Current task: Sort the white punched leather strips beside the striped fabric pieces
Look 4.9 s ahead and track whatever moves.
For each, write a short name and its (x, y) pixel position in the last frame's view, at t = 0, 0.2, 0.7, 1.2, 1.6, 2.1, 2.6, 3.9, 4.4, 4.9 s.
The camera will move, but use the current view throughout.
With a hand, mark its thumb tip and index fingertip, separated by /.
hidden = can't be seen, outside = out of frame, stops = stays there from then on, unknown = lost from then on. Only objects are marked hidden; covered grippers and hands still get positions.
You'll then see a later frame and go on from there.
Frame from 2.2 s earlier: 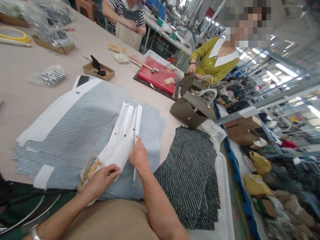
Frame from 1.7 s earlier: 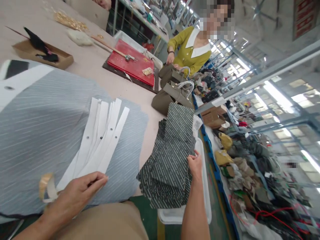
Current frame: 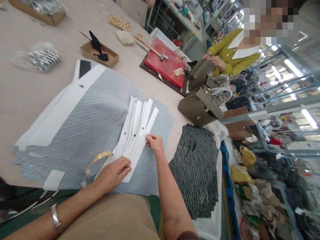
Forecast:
double-sided tape strip: (98, 157) (96, 156) (106, 159) (101, 155) (104, 154) (112, 153) (111, 155) (113, 156) (113, 156) (110, 152)
striped fabric piece with white strip: (149, 152) (149, 152) (149, 148) (154, 153) (191, 167) (196, 174) stops
striped fabric piece with white strip: hidden hidden hidden hidden (151, 147) (151, 147) (151, 147) (151, 147) (148, 147) (166, 151)
left hand: (130, 167)/(129, 171) (130, 167)/(127, 173) (131, 176)/(129, 180) (133, 176)/(128, 183) (138, 183)/(128, 187) (142, 189)/(129, 190) (132, 175)/(131, 180) (130, 167)/(128, 174) (130, 168)/(128, 174) (131, 169)/(125, 175)
right hand: (147, 136)/(146, 136) (145, 135)/(146, 134) (143, 144)/(148, 135) (154, 148)/(158, 136) (209, 168)/(214, 162) (141, 188)/(137, 186) (141, 159)/(138, 161) (141, 130)/(146, 129) (138, 124)/(146, 123) (176, 138)/(174, 142)

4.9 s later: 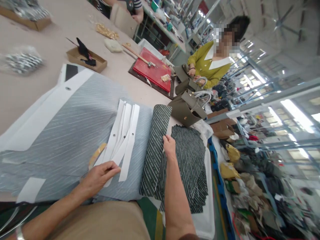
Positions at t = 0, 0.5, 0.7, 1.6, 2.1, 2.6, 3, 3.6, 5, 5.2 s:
double-sided tape strip: (98, 153) (99, 145) (101, 145) (99, 154) (95, 152) (106, 159) (100, 159) (102, 162) (87, 157) (94, 157)
striped fabric piece with white strip: (156, 150) (183, 167) (183, 167) (183, 167) (183, 167) (183, 167) (183, 167) (183, 167) hidden hidden
striped fabric piece with white strip: hidden (139, 150) (139, 150) (139, 150) (139, 150) (139, 150) (138, 147) (135, 158) (182, 168) (182, 168)
left hand: (120, 169)/(114, 176) (129, 181)/(115, 184) (127, 183)/(113, 186) (117, 169)/(115, 175) (116, 170)/(114, 176) (118, 180)/(119, 184) (120, 182)/(117, 189) (123, 187)/(121, 194) (121, 183)/(118, 181) (117, 177)/(116, 181)
right hand: (164, 137)/(163, 141) (166, 161)/(164, 157) (131, 179)/(127, 176) (134, 133)/(134, 134) (129, 133)/(131, 131) (133, 142)/(136, 139) (126, 157)/(133, 141) (137, 157)/(139, 144) (126, 182)/(123, 183) (122, 176)/(120, 179)

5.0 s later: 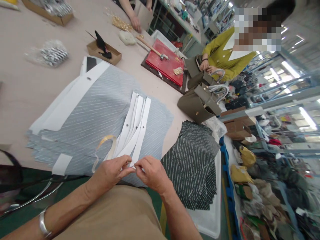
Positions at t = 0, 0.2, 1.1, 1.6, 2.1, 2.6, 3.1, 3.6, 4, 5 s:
double-sided tape strip: (105, 140) (111, 142) (108, 139) (108, 139) (99, 134) (100, 130) (102, 132) (102, 133) (101, 133) (98, 131)
striped fabric piece with white strip: (153, 139) (153, 139) (153, 139) (148, 139) (188, 153) (192, 162) stops
striped fabric piece with white strip: hidden hidden hidden hidden (153, 136) (153, 136) (153, 136) (153, 136) (153, 136) (173, 154)
left hand: (134, 166)/(130, 165) (130, 161)/(128, 165) (127, 157)/(126, 163) (128, 158)/(126, 164) (132, 160)/(124, 167) (137, 169)/(125, 170) (130, 154)/(127, 160) (128, 153)/(126, 159) (125, 152)/(125, 157) (130, 162)/(123, 167)
right hand: (137, 167)/(135, 168) (134, 162)/(132, 163) (142, 126)/(146, 125) (143, 138)/(144, 127) (203, 155)/(202, 152) (141, 166)/(137, 161) (136, 149)/(132, 151) (141, 126)/(140, 127) (140, 127)/(146, 125) (185, 142)/(183, 142)

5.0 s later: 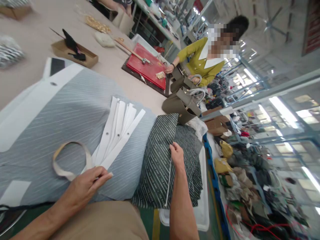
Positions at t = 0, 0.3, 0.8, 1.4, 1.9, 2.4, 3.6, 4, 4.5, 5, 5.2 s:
double-sided tape strip: (67, 145) (71, 148) (44, 167) (14, 186) outside (16, 181) (32, 186) (36, 185) (24, 190) (22, 194) (23, 198)
striped fabric piece with white strip: (159, 159) (181, 164) (177, 163) (177, 163) (177, 163) (177, 163) hidden hidden hidden hidden hidden
striped fabric piece with white strip: (127, 157) (127, 157) (127, 157) (127, 157) (127, 157) (128, 150) (179, 163) stops
left hand: (111, 176)/(103, 183) (118, 180)/(107, 186) (115, 180)/(107, 180) (109, 166)/(109, 171) (107, 163)/(107, 168) (112, 171)/(109, 177) (126, 180)/(114, 181) (118, 174)/(116, 171) (113, 167)/(110, 174) (112, 166)/(111, 174) (114, 170)/(111, 177)
right hand: (170, 145)/(168, 145) (192, 155)/(194, 153) (116, 179)/(113, 181) (131, 137)/(129, 139) (128, 133)/(133, 132) (121, 138)/(132, 130) (162, 161)/(160, 156) (122, 172)/(119, 173) (126, 142)/(125, 144) (124, 140)/(131, 137) (125, 140)/(130, 139)

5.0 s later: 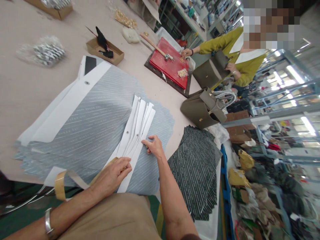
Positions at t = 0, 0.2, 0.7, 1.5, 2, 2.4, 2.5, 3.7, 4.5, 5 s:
double-sided tape strip: (61, 181) (62, 185) (71, 178) (68, 199) (69, 202) (67, 198) (67, 196) (81, 198) (80, 199) (111, 196)
striped fabric piece with white strip: (148, 157) (148, 157) (160, 158) (195, 174) (195, 174) (195, 174) (195, 174) hidden hidden hidden
striped fabric piece with white strip: hidden hidden (151, 158) (151, 158) (151, 158) (151, 158) (151, 158) (193, 175) (196, 173) (196, 173)
left hand: (131, 167)/(129, 173) (133, 170)/(130, 177) (134, 177)/(135, 175) (140, 185)/(131, 186) (134, 171)/(132, 175) (129, 164)/(129, 168) (128, 164)/(129, 169) (139, 178)/(129, 184) (136, 181)/(127, 184) (134, 168)/(134, 169)
right hand: (142, 140)/(148, 137) (143, 140)/(148, 139) (162, 150)/(160, 143) (149, 180)/(145, 175) (145, 151)/(143, 152) (144, 137)/(143, 139) (143, 137)/(145, 136) (215, 172)/(218, 167) (137, 181)/(134, 177) (139, 166)/(135, 167)

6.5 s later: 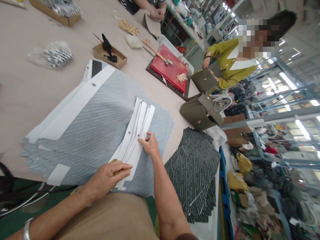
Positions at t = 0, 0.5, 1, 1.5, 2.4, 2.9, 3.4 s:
double-sided tape strip: (114, 162) (78, 199) (92, 190) (86, 193) (78, 188) (77, 189) (81, 194)
striped fabric piece with white strip: (149, 152) (165, 156) (194, 175) stops
striped fabric piece with white strip: hidden (153, 153) (153, 153) (153, 153) (153, 153) (148, 152) (164, 154)
left hand: (129, 172)/(132, 172) (134, 177)/(129, 182) (145, 184)/(132, 186) (137, 177)/(136, 176) (129, 167)/(127, 173) (129, 169)/(127, 175) (133, 175)/(127, 182)
right hand: (139, 140)/(146, 133) (173, 149)/(171, 144) (190, 169)/(189, 164) (141, 177)/(138, 177) (142, 140)/(142, 140) (139, 145)/(146, 136) (165, 153)/(168, 141)

